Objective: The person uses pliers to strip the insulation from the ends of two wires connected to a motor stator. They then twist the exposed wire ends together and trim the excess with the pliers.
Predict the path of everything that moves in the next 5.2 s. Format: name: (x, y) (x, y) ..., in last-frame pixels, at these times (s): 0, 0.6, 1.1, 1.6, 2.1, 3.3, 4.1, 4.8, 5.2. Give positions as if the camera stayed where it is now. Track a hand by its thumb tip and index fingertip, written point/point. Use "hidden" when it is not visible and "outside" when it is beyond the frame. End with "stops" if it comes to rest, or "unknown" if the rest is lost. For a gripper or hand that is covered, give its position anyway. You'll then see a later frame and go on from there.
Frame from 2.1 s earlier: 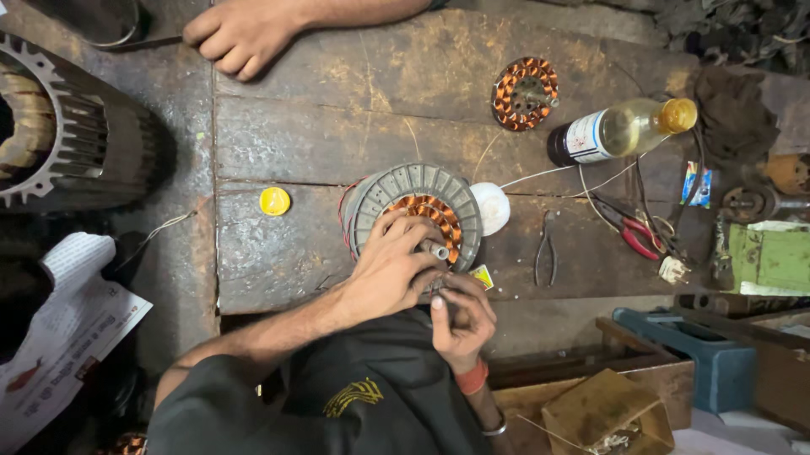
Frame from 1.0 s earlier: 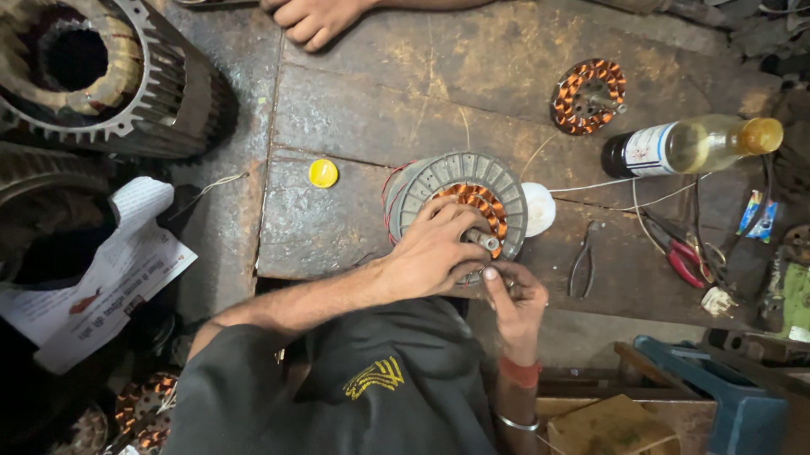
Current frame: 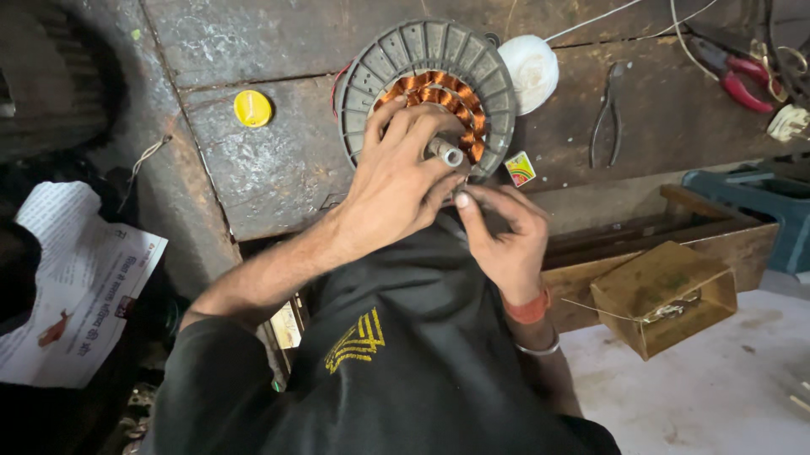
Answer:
thin stator lead wires: (461, 188) (466, 183) (476, 172) (467, 179) (468, 190) (465, 187) (467, 190) (458, 192) (474, 175)
left hand: (456, 183)/(460, 162) (456, 184)/(447, 173) (458, 188)/(450, 172) (455, 191)/(453, 174) (460, 188)/(447, 175) (459, 190)/(457, 173) (458, 190)/(460, 170) (454, 190)/(465, 171) (446, 192)/(462, 177)
right hand: (463, 197)/(468, 186) (469, 192)/(474, 183) (485, 176)/(492, 170) (471, 184)/(476, 176) (471, 201)/(478, 193) (468, 196)/(473, 191) (473, 192)/(481, 188) (465, 192)/(470, 182) (488, 173)/(493, 165)

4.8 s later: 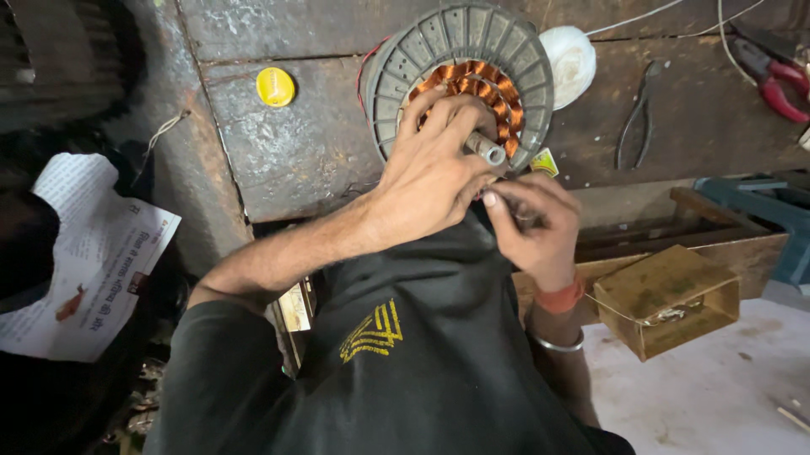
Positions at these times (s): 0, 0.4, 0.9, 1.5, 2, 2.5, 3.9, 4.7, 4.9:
copper-wound stator with shaft: (464, 118) (465, 115) (468, 117) (468, 119) (467, 115) (467, 113) (471, 111) (486, 114) (484, 121)
thin stator lead wires: (489, 187) (506, 170) (498, 180) (497, 193) (498, 190) (497, 186) (500, 188) (507, 168) (504, 172)
left hand: (485, 185)/(499, 165) (477, 186)/(495, 172) (484, 187)/(492, 171) (492, 189)/(482, 171) (491, 186)/(481, 168) (492, 184)/(487, 166) (492, 187)/(493, 172) (503, 180)/(511, 163) (506, 184)/(511, 168)
right hand: (495, 187)/(500, 177) (520, 168)/(525, 160) (503, 182)/(510, 173) (496, 204)/(503, 195) (498, 203)/(507, 194) (497, 194)/(504, 190) (499, 198)/(508, 190) (499, 175)/(507, 166) (494, 174)/(496, 163)

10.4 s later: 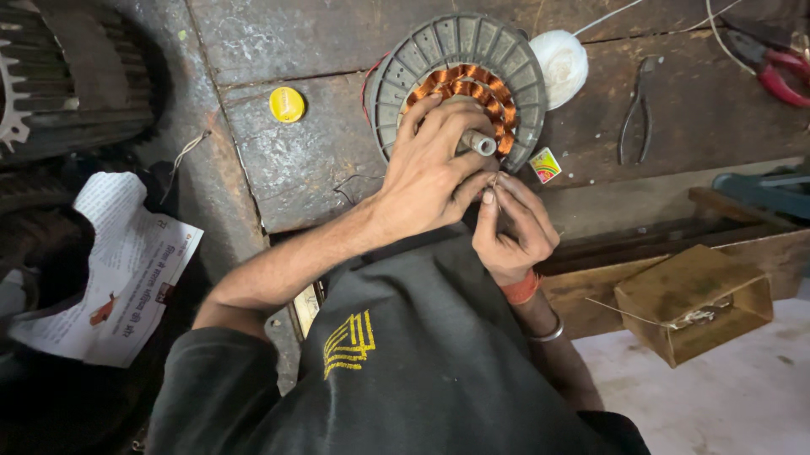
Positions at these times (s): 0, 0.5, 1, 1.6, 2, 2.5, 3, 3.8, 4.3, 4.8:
dark metal pliers: (638, 109) (638, 109) (638, 109) (638, 109) (638, 109) (638, 109) (638, 109) (638, 109) (635, 113) (512, 216)
thin stator lead wires: (492, 183) (490, 181) (498, 184) (497, 170) (497, 174) (499, 167) (493, 186) (502, 163) (493, 175) (494, 171)
right hand: (494, 192)/(498, 184) (493, 190)/(496, 183) (494, 199)/(506, 185) (510, 169)/(515, 162) (508, 180)/(511, 173) (507, 173)/(510, 166) (496, 191)/(500, 184) (513, 171)/(516, 169) (615, 146)/(633, 138) (509, 258)/(491, 224)

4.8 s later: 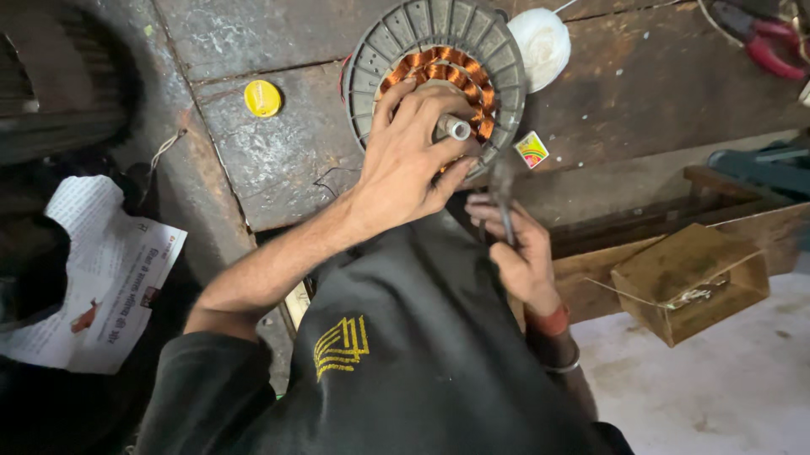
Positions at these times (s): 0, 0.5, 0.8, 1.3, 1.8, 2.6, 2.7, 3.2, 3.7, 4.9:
dark metal pliers: (501, 202) (489, 194) (488, 193) (490, 192) (589, 146) (594, 109) stops
thin stator lead wires: (477, 157) (477, 157) (476, 156) (478, 154) (463, 161) (441, 170) (445, 165) (484, 196) (481, 186) (482, 161)
left hand: (469, 169)/(469, 150) (464, 172)/(468, 149) (461, 172)/(466, 152) (465, 169)/(467, 147) (439, 181)/(439, 145) (367, 187)/(354, 172) (353, 192)/(346, 186) (412, 301)/(402, 279) (370, 218)/(341, 241) (415, 189)/(410, 177)
right hand: (500, 245)/(479, 212) (495, 238)/(469, 200) (496, 234)/(470, 204) (487, 222)/(476, 225) (571, 162)/(582, 155) (450, 171)/(446, 156) (463, 164)/(464, 152) (489, 248)/(485, 243) (492, 246)/(468, 226) (493, 166)/(496, 150)

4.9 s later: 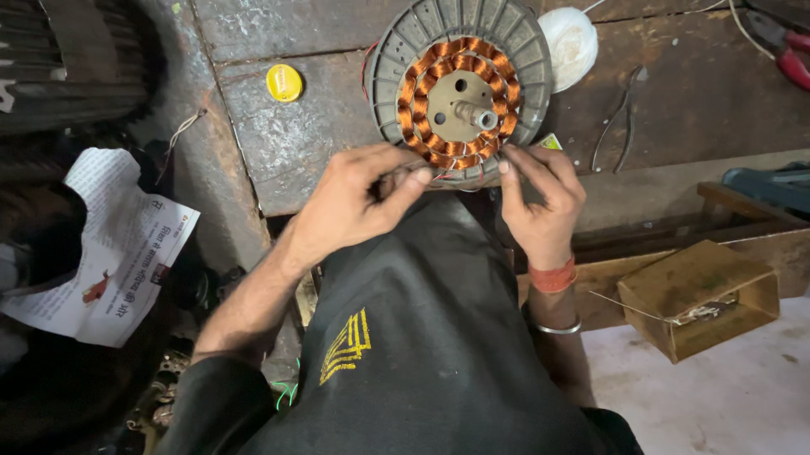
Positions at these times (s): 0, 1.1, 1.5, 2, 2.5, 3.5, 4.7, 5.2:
thin stator lead wires: (496, 157) (488, 184) (483, 173) (486, 178) (506, 161) (502, 162) (492, 172) (496, 172)
left hand: (426, 181)/(422, 168) (493, 226)/(481, 223) (499, 241)/(494, 217) (453, 217)/(476, 190) (463, 188)/(485, 163) (484, 175)/(486, 164) (476, 178)/(477, 159) (473, 175)/(486, 153)
right hand: (507, 163)/(511, 147) (562, 117)/(569, 119) (494, 185)/(494, 175) (483, 192)/(492, 187) (524, 171)/(524, 164) (511, 175)/(511, 168) (499, 183)/(504, 173) (500, 184)/(505, 173)

